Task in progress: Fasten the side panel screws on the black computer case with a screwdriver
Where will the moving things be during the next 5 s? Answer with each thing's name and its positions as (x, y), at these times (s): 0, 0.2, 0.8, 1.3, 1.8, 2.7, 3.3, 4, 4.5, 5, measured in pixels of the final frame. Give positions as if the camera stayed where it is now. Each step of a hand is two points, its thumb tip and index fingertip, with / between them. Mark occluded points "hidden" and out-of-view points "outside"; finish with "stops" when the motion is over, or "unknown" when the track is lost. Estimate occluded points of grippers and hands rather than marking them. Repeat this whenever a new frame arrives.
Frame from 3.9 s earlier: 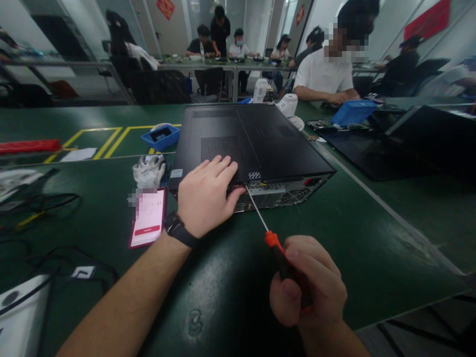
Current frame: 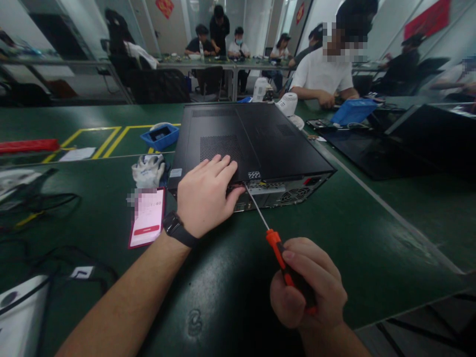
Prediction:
right hand: (286, 284)/(286, 256) (287, 279)/(287, 255) (294, 290)/(285, 255) (295, 282)/(292, 258) (293, 292)/(284, 260) (301, 295)/(292, 254) (299, 275)/(301, 252) (287, 287)/(288, 255) (297, 284)/(295, 253) (292, 286)/(292, 256)

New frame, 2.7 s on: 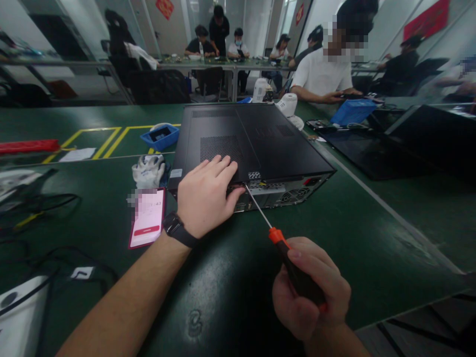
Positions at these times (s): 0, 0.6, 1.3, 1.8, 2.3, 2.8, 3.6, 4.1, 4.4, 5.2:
right hand: (301, 295)/(292, 255) (299, 275)/(301, 252) (287, 287)/(288, 255) (297, 284)/(295, 254) (293, 286)/(292, 257) (288, 290)/(288, 257) (287, 274)/(296, 261) (289, 274)/(298, 259) (285, 274)/(298, 260) (283, 272)/(289, 253)

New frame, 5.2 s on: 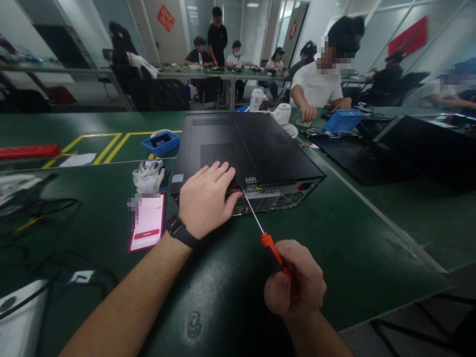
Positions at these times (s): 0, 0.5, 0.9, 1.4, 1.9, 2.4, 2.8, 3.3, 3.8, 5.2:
right hand: (277, 270)/(282, 251) (280, 262)/(290, 254) (283, 271)/(286, 254) (280, 272)/(290, 255) (284, 267)/(287, 255) (282, 268)/(293, 255) (280, 275)/(290, 256) (285, 269)/(296, 256) (281, 267)/(290, 254) (281, 271)/(290, 255)

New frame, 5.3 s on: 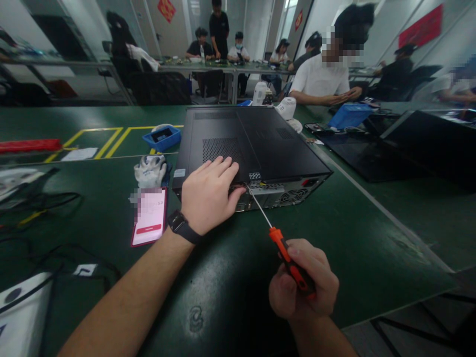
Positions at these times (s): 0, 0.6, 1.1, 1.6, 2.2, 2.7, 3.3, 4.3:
right hand: (283, 269)/(292, 250) (285, 275)/(296, 253) (286, 267)/(300, 253) (287, 269)/(293, 251) (286, 270)/(293, 251) (291, 264)/(300, 247) (287, 265)/(302, 251) (290, 266)/(301, 252)

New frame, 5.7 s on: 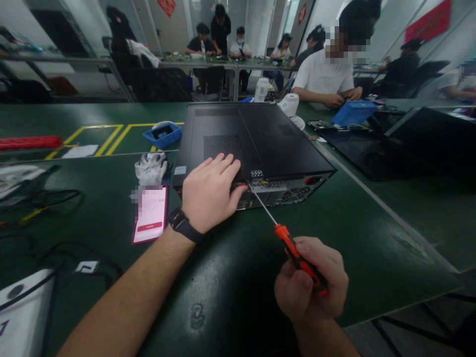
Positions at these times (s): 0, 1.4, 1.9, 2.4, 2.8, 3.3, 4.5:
right hand: (296, 267)/(306, 250) (303, 280)/(304, 253) (302, 279)/(310, 255) (293, 267)/(311, 253) (293, 262)/(313, 251) (294, 268)/(307, 252) (294, 267)/(305, 251)

